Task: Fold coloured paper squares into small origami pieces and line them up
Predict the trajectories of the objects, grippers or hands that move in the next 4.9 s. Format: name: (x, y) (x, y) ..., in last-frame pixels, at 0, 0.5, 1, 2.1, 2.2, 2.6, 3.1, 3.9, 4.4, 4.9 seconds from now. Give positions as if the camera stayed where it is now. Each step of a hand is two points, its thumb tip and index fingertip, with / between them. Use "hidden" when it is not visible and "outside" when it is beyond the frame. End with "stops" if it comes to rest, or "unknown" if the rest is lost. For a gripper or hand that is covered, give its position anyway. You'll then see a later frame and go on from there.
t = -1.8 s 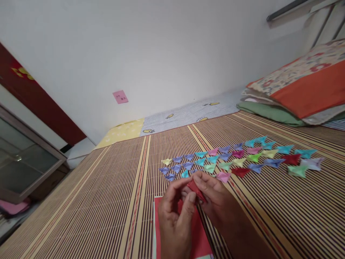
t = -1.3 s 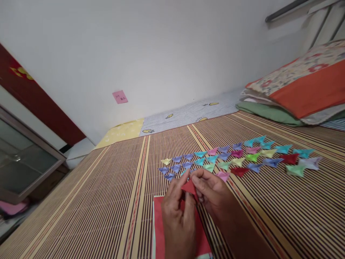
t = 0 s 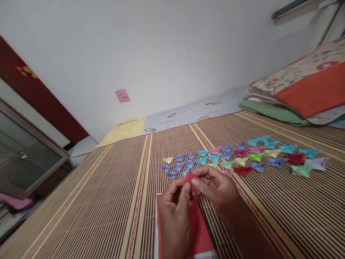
red origami piece: (189, 180) (192, 188) (197, 191) (185, 181) (185, 181) (184, 183) (184, 184) stops
left hand: (190, 182)/(192, 179) (201, 188)/(200, 193) (193, 183)/(197, 198) (186, 189)/(183, 183) (186, 189)/(183, 183) (183, 186)/(184, 185) (183, 186)/(183, 190) (186, 184)/(186, 187) (183, 183)/(189, 191) (189, 183)/(192, 195)
right hand: (191, 179)/(193, 177) (192, 179)/(194, 185) (192, 179)/(195, 187) (192, 186)/(189, 180) (191, 186)/(188, 183) (188, 182)/(189, 191) (187, 182)/(190, 189) (188, 180)/(192, 181) (186, 181)/(190, 192) (187, 180)/(188, 188)

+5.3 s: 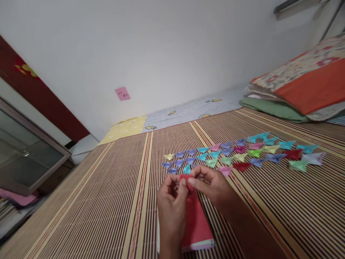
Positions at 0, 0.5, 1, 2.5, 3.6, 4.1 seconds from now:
left hand: (186, 177)/(188, 187) (187, 179)/(190, 180) (187, 177)/(187, 175) (182, 175)/(180, 171) (179, 176)/(176, 177) (182, 175)/(185, 183)
right hand: (188, 179)/(190, 182) (190, 176)/(189, 172) (192, 176)/(187, 176) (187, 177)/(182, 177) (186, 175)/(189, 177) (186, 173)/(190, 175)

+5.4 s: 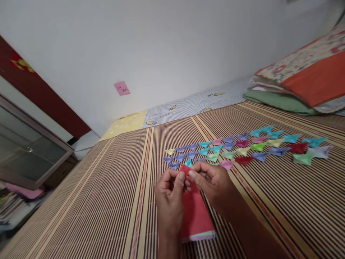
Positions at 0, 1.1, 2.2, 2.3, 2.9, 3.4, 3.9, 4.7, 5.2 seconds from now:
red origami piece: (185, 171) (183, 175) (191, 178) (191, 178) (188, 176) (193, 175) (191, 179) (186, 174) (187, 174)
left hand: (184, 170)/(187, 181) (182, 172)/(181, 171) (190, 173)/(192, 176) (190, 173)/(192, 176) (188, 173)/(189, 176) (191, 173)/(191, 175) (193, 175)/(193, 177) (182, 173)/(187, 176) (182, 173)/(182, 174)
right hand: (188, 172)/(189, 181) (190, 174)/(186, 176) (195, 169)/(192, 178) (195, 168)/(193, 176) (197, 169)/(197, 176) (202, 171)/(197, 173) (197, 174)/(194, 179) (194, 170)/(194, 180) (196, 170)/(194, 180)

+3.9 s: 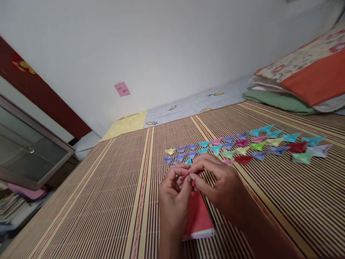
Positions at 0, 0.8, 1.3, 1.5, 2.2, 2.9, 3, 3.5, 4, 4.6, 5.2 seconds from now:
left hand: (192, 175)/(192, 176) (181, 172)/(186, 175) (182, 172)/(182, 173) (185, 172)/(184, 175) (184, 171)/(183, 178) (184, 172)/(190, 177) (184, 174)/(192, 179) (193, 178)/(197, 180) (189, 176)/(194, 178) (187, 175)/(193, 178) (189, 176)/(199, 174)
right hand: (196, 173)/(193, 178) (193, 170)/(193, 179) (195, 169)/(193, 179) (193, 171)/(193, 180) (192, 171)/(191, 181) (194, 171)/(193, 180) (194, 172)/(194, 180) (197, 174)/(194, 179) (197, 172)/(194, 178) (198, 171)/(194, 171) (199, 169)/(200, 176)

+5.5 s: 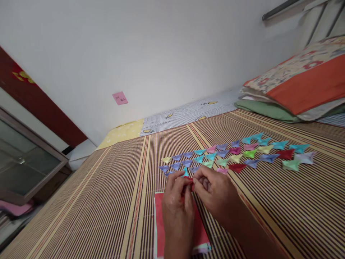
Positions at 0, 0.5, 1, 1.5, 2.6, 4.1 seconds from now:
left hand: (186, 186)/(196, 185) (186, 184)/(189, 182) (188, 186)/(186, 177) (188, 184)/(184, 179) (183, 179)/(184, 181) (187, 182)/(187, 180)
right hand: (196, 179)/(197, 186) (195, 181)/(192, 188) (192, 183)/(190, 190) (193, 183)/(191, 194) (192, 182)/(188, 186) (193, 181)/(192, 191)

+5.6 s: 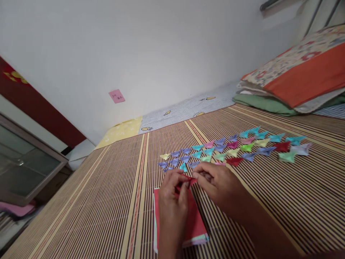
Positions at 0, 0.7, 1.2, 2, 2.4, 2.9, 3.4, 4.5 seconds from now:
red origami piece: (191, 181) (188, 182) (187, 183) (268, 162) (264, 161) stops
left hand: (186, 180)/(192, 185) (189, 182)/(192, 183) (185, 179)/(183, 172) (174, 173)/(173, 173) (176, 173)/(174, 173) (174, 173)/(173, 173) (173, 173)/(172, 173) (166, 173)/(166, 174)
right hand: (197, 174)/(198, 182) (192, 180)/(187, 184) (191, 177)/(189, 185) (266, 157)/(266, 157) (258, 155)/(256, 148) (297, 152)/(290, 154) (266, 158)/(264, 159) (257, 159)/(256, 154)

